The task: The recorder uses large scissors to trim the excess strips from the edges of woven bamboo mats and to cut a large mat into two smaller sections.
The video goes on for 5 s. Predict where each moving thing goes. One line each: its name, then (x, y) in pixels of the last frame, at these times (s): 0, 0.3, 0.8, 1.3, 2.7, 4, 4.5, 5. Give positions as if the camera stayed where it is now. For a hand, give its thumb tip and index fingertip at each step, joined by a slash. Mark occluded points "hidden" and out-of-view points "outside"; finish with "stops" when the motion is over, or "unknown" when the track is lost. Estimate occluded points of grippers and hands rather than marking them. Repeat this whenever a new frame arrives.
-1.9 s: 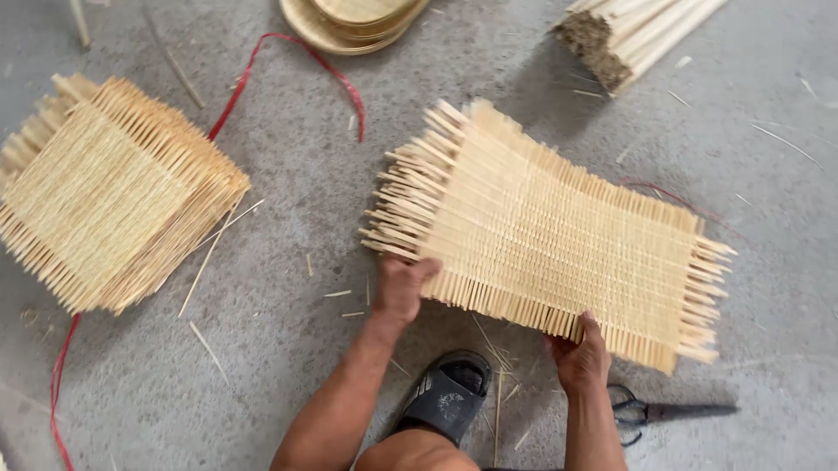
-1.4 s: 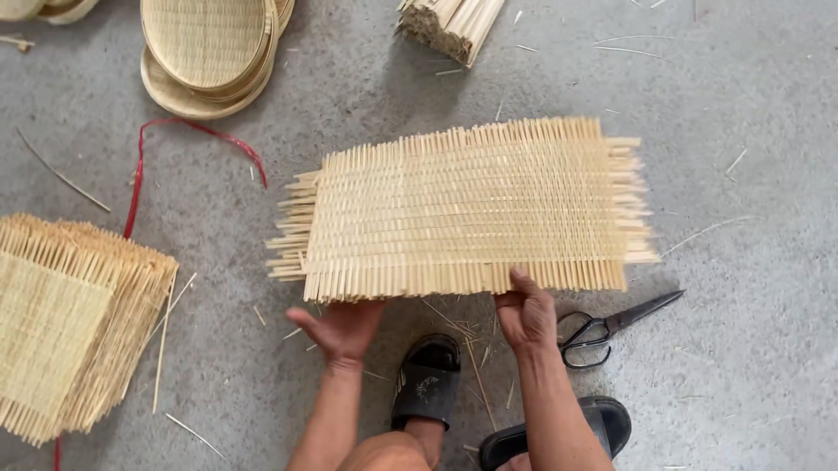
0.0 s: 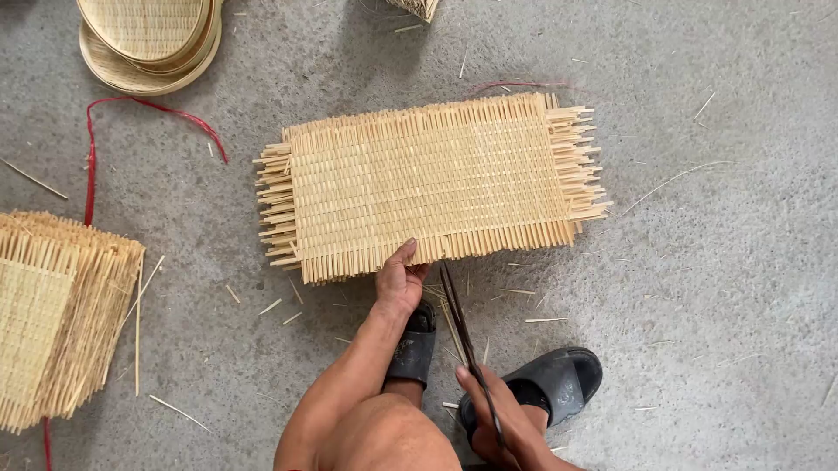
large black scissors: (467, 347) (445, 288) (444, 284) (442, 271) (443, 222) (439, 196) (438, 191) (412, 226)
woven bamboo mat: (426, 186) (431, 188) (429, 190) (432, 188) (438, 193) (438, 190) (436, 200) (325, 193)
left hand: (411, 243)/(411, 242) (411, 246)/(413, 244) (411, 249)/(413, 247) (412, 248)/(413, 247) (407, 250)/(410, 250) (399, 254)/(401, 251) (400, 258)/(400, 254) (344, 259)/(351, 252)
right hand: (468, 383)/(468, 380) (434, 307)/(439, 330) (435, 300)/(442, 324) (436, 295)/(443, 307) (435, 245)/(443, 257) (450, 227)/(442, 229) (441, 209)/(439, 227) (410, 264)/(441, 249)

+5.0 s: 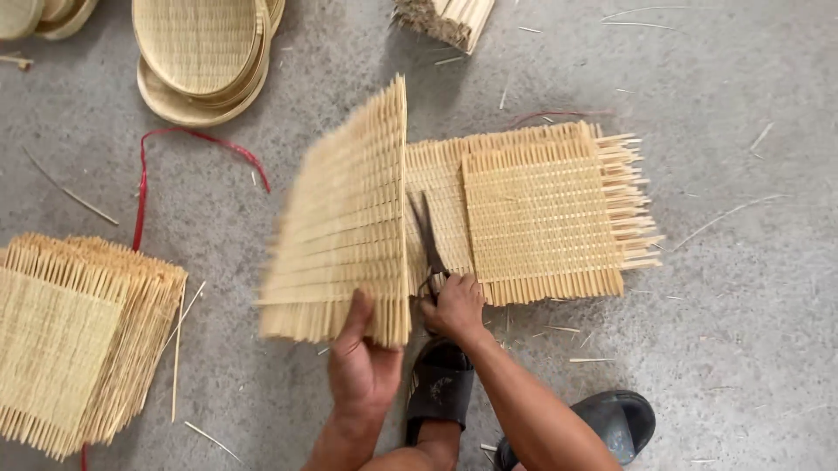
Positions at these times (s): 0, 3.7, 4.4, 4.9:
large black scissors: (431, 253) hidden hidden (615, 371)
woven bamboo mat: (343, 229) outside stops
woven bamboo mat: (439, 209) (439, 209) (439, 209) (475, 248)
left hand: (361, 297)/(369, 289) (341, 444)/(338, 436) (372, 365)/(364, 354) (357, 309)/(350, 309)

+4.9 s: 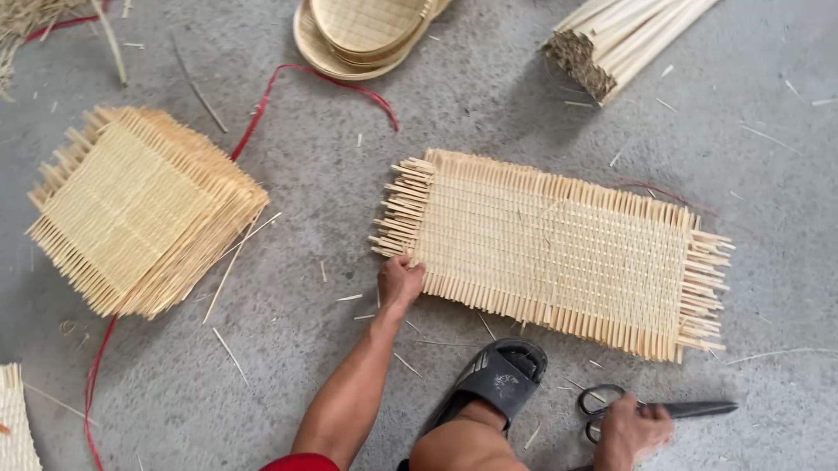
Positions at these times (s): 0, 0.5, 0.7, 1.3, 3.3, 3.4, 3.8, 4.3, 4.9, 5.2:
woven bamboo mat: (553, 251) (557, 245) (546, 240) (571, 240) hidden hidden (591, 243) (614, 254) (577, 261) (580, 260)
left hand: (423, 266)/(414, 265) (413, 274)/(392, 264) (414, 273)/(402, 268) (449, 273)/(420, 254) unknown
right hand: (625, 389)/(644, 403) (587, 342)/(584, 339) (571, 339)/(569, 337) (568, 340)/(564, 337) unknown

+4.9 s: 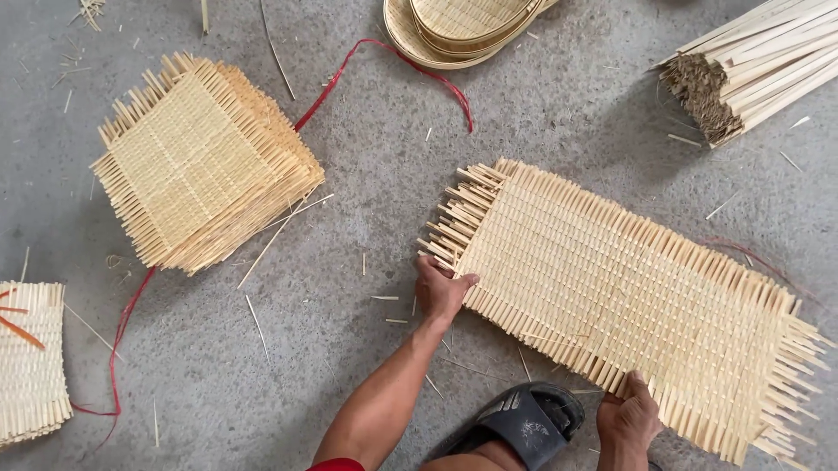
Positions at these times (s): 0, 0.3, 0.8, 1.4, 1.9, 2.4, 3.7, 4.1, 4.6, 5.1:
large black scissors: outside outside outside outside outside outside outside outside (566, 459) (575, 388)
woven bamboo mat: (622, 301) (628, 301) (719, 310) (636, 303) (649, 300) (623, 297) (618, 289) stops
left hand: (477, 277)/(444, 265) (478, 270)/(442, 260) (568, 339)/(556, 345) (482, 275)/(463, 265) (479, 275)/(456, 266) (479, 273)/(446, 255) (555, 311)/(551, 306) stops
right hand: (644, 374)/(637, 370) (646, 375)/(639, 377) (651, 387)/(617, 388) (626, 368)/(621, 362) (637, 375)/(630, 369) (619, 359)/(614, 357) (652, 413)/(645, 425) outside (552, 470)/outside (554, 401)/(550, 419)

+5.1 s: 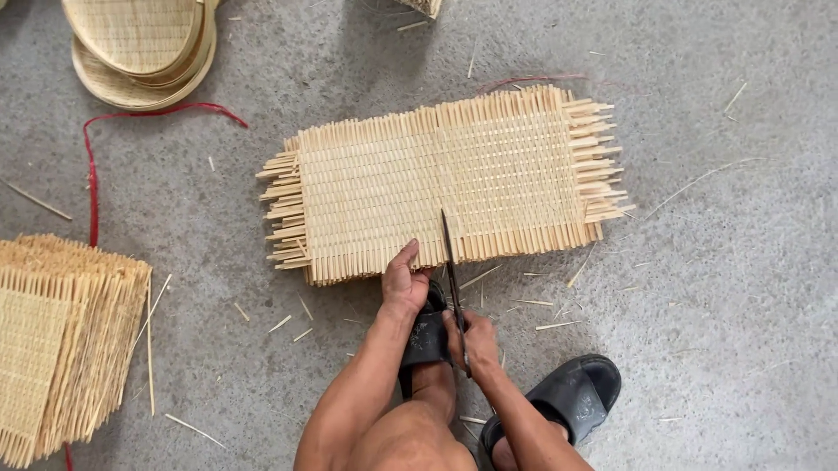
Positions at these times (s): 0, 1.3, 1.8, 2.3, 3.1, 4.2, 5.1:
large black scissors: (454, 290) (452, 265) (452, 269) (454, 251) (448, 259) (451, 221) (451, 204)
right hand: (446, 313)/(457, 327) (445, 292)/(451, 306) (444, 291)/(454, 299) (446, 285)/(456, 287) (442, 271)/(449, 295) (447, 241)/(447, 263) (457, 234)/(452, 241)

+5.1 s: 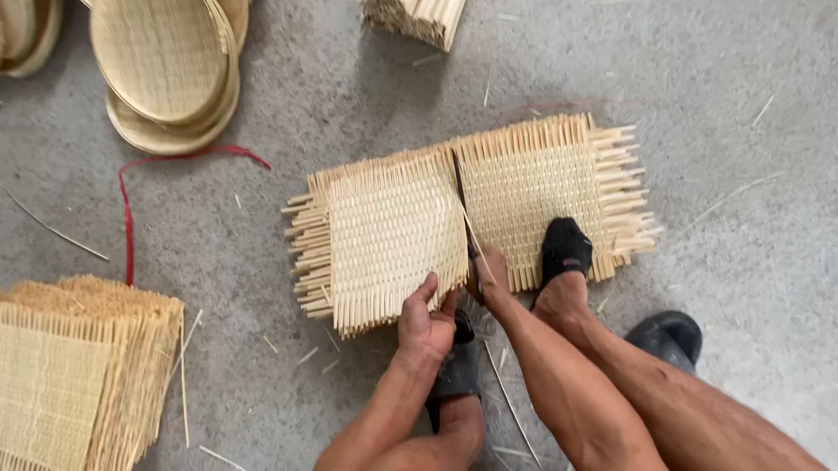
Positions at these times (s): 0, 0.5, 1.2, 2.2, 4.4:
large black scissors: (467, 229) (463, 228) (460, 216) hidden (437, 300)
woven bamboo mat: (462, 222) (462, 231) (462, 231) (505, 254) outside
left hand: (430, 276)/(430, 272) (426, 285)/(421, 278) (420, 286)/(418, 278) (406, 280)/(409, 230) (169, 355)/(190, 361)
right hand: (473, 258)/(468, 264) (459, 247)/(467, 266) (464, 238)/(465, 256) (664, 281)/(586, 243) (522, 354)/(527, 335)

